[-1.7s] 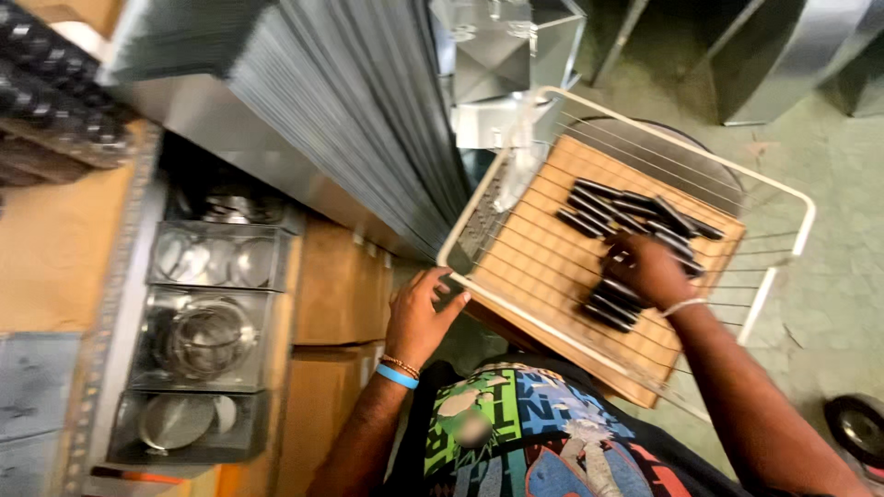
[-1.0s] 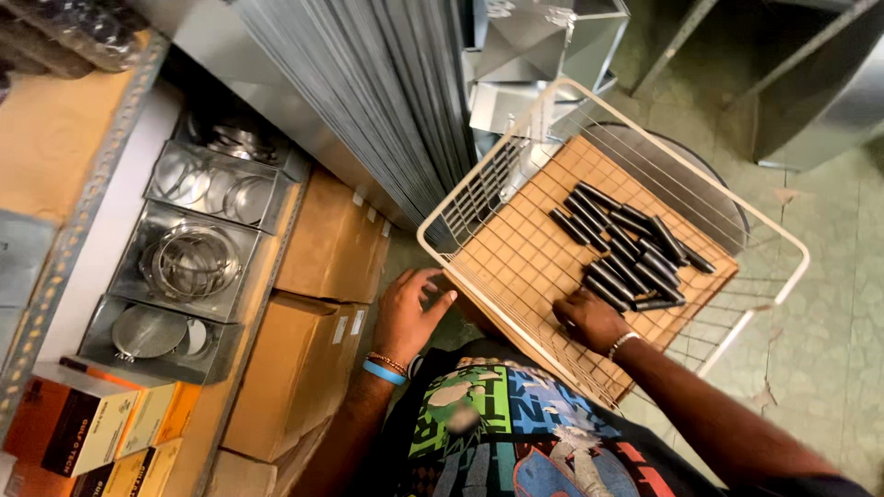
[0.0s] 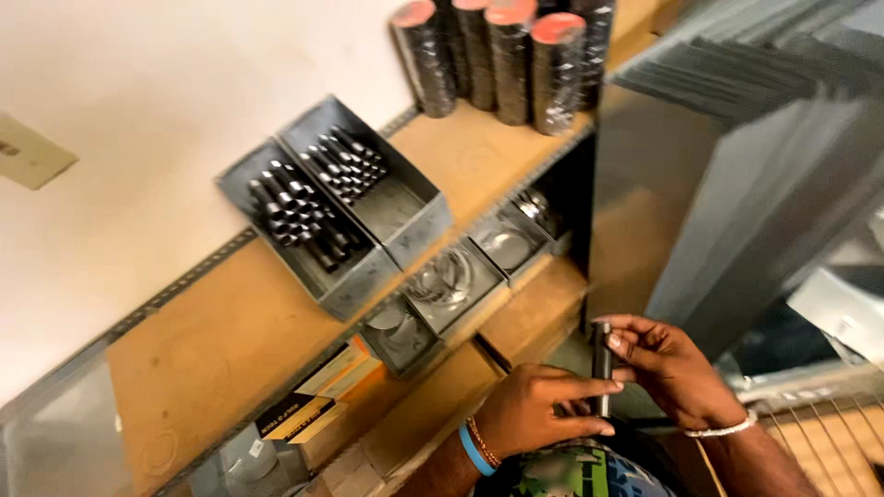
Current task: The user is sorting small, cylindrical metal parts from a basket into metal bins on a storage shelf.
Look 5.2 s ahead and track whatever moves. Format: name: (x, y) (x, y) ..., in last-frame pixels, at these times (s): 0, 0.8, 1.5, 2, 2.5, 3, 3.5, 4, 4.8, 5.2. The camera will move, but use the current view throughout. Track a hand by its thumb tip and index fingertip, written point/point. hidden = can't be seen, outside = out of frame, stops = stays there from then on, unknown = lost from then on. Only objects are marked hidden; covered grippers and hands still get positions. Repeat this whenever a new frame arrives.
black threaded metal pipe nipple: (602, 367) (346, 168) hidden hidden hidden hidden hidden hidden hidden hidden
black threaded metal pipe nipple: hidden hidden hidden hidden outside outside outside outside (582, 290) (429, 143)
left hand: (609, 430)/(616, 390) (363, 169)/(351, 156) (398, 171)/(369, 152) (579, 320)/(571, 296) (684, 414)/(685, 376) (765, 486)/(757, 443) (739, 488)/(730, 447) (665, 423)/(661, 392) (594, 364)/(606, 330) (474, 220)/(457, 202)
right hand: (608, 342)/(593, 325) (532, 193)/(508, 185) (532, 198)/(514, 189) (776, 303)/(773, 286) outside outside outside outside (616, 290)/(621, 287) (521, 205)/(504, 187)

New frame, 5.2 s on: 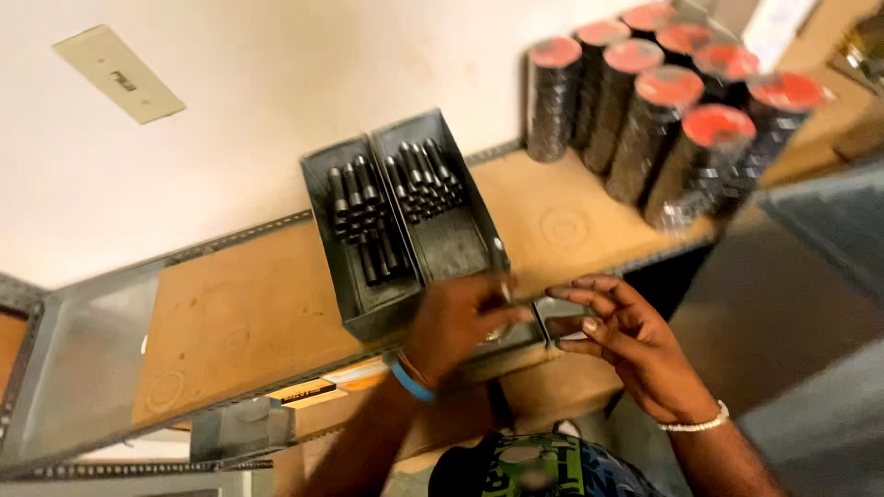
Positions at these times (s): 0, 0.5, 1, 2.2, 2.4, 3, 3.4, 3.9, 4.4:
black threaded metal pipe nipple: (500, 269) (429, 168) hidden hidden hidden hidden hidden hidden hidden
black threaded metal pipe nipple: hidden hidden hidden outside outside outside outside outside (396, 293)
left hand: (528, 317)/(518, 285) (440, 192)/(437, 172) (467, 194)/(441, 151) outside outside outside outside outside (432, 332)/(421, 307)
right hand: (586, 322)/(575, 290) (611, 262)/(593, 250) (605, 250)/(594, 229) outside outside outside outside (569, 479)/(568, 424) (484, 350)/(471, 308)

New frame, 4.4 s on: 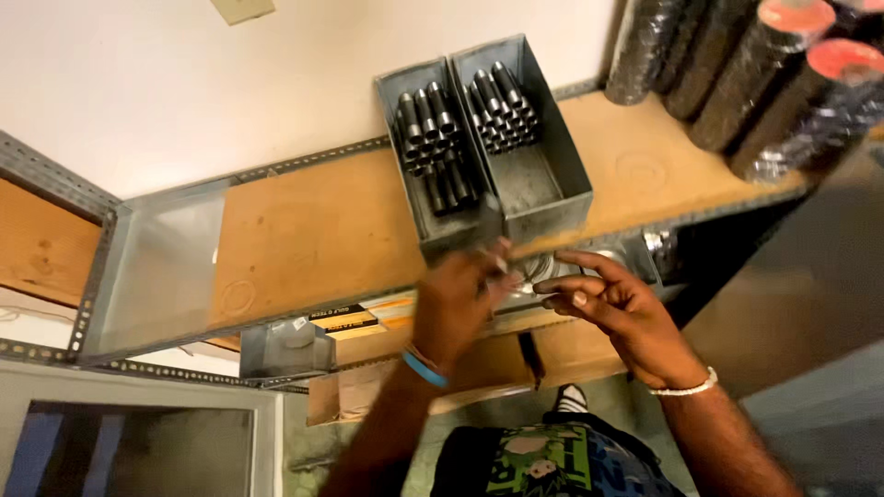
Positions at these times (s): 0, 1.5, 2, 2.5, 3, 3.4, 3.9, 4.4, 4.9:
black threaded metal pipe nipple: hidden hidden outside outside outside outside (688, 493) (561, 202) (457, 110)
left hand: (516, 278)/(509, 251) (626, 352)/(631, 320) outside outside outside outside outside (564, 255)/(563, 226) (458, 134)/(464, 123)
right hand: (576, 298)/(558, 257) (825, 439)/(844, 430) outside outside outside outside (677, 473)/(659, 432) (643, 283)/(631, 259) (626, 205)/(612, 192)

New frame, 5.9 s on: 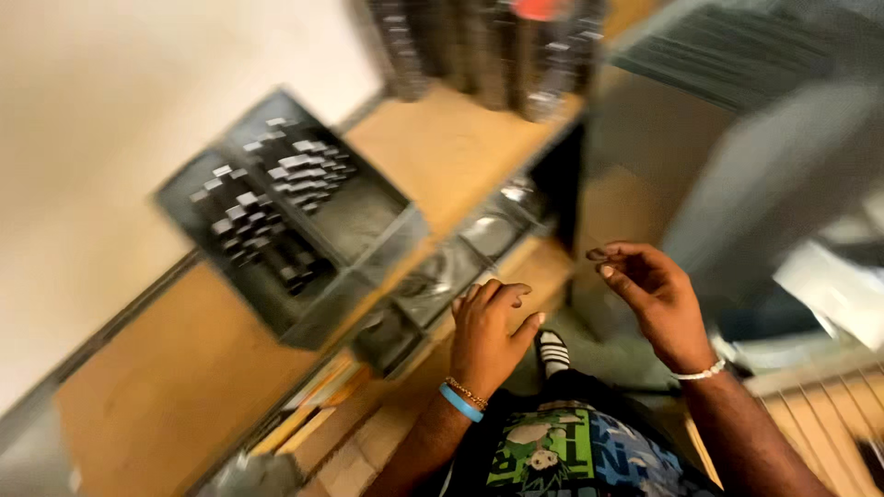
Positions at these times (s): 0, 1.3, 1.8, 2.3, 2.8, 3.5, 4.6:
black threaded metal pipe nipple: hidden outside (785, 460) (510, 380) (292, 284) (267, 255) hidden
left hand: (538, 313)/(529, 292) outside/(780, 474) outside/(769, 472) (517, 384)/(514, 394) (328, 302)/(314, 274) (303, 282)/(259, 238) (692, 390)/(674, 332)
right hand: (599, 272)/(600, 250) outside (786, 493)/(780, 461) (558, 404)/(543, 380) (480, 336)/(471, 328) (449, 253)/(441, 247) (797, 426)/(819, 411)

